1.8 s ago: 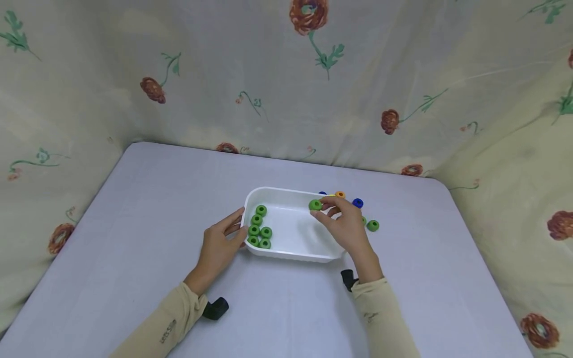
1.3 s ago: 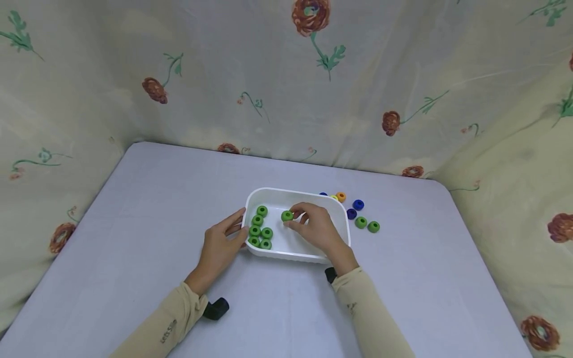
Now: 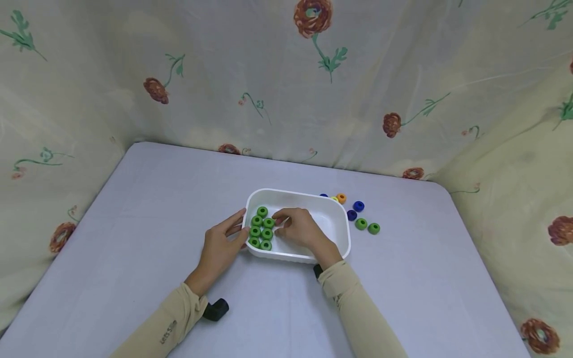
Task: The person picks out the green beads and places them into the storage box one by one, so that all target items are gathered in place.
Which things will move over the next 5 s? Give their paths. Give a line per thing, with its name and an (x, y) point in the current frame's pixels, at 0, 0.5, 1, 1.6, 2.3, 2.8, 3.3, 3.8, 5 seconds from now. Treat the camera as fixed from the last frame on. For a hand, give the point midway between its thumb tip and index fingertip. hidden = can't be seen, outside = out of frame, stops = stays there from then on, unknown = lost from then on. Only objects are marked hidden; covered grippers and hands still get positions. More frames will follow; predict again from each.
right hand: (281, 223) (281, 223) (287, 217) (332, 206) (371, 215) (379, 221) (376, 224) (374, 224) (374, 218)

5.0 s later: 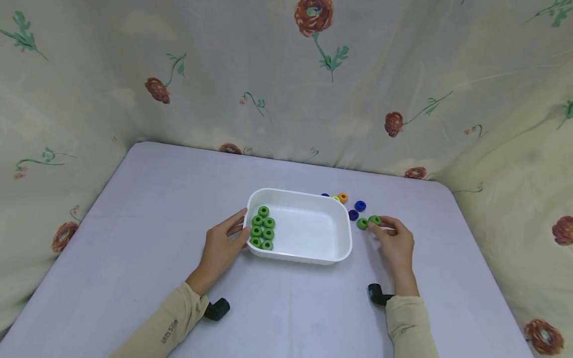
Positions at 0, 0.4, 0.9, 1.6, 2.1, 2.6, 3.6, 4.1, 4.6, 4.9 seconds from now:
green bead: (374, 220) (356, 213) (318, 209) (285, 213) (278, 214) (271, 212) stops
right hand: (375, 217) (359, 210) (322, 209) (290, 211) (286, 213) (284, 211) (321, 203) (363, 211) (369, 220) (366, 220)

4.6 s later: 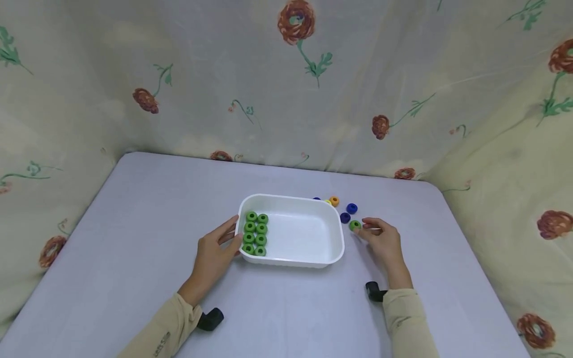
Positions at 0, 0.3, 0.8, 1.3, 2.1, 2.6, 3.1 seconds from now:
green bead: (355, 226) (355, 225) (355, 225) (358, 219) (298, 220) (276, 239) (272, 240)
right hand: (361, 222) (358, 222) (357, 222) (359, 217) (302, 219) (283, 237) (279, 238)

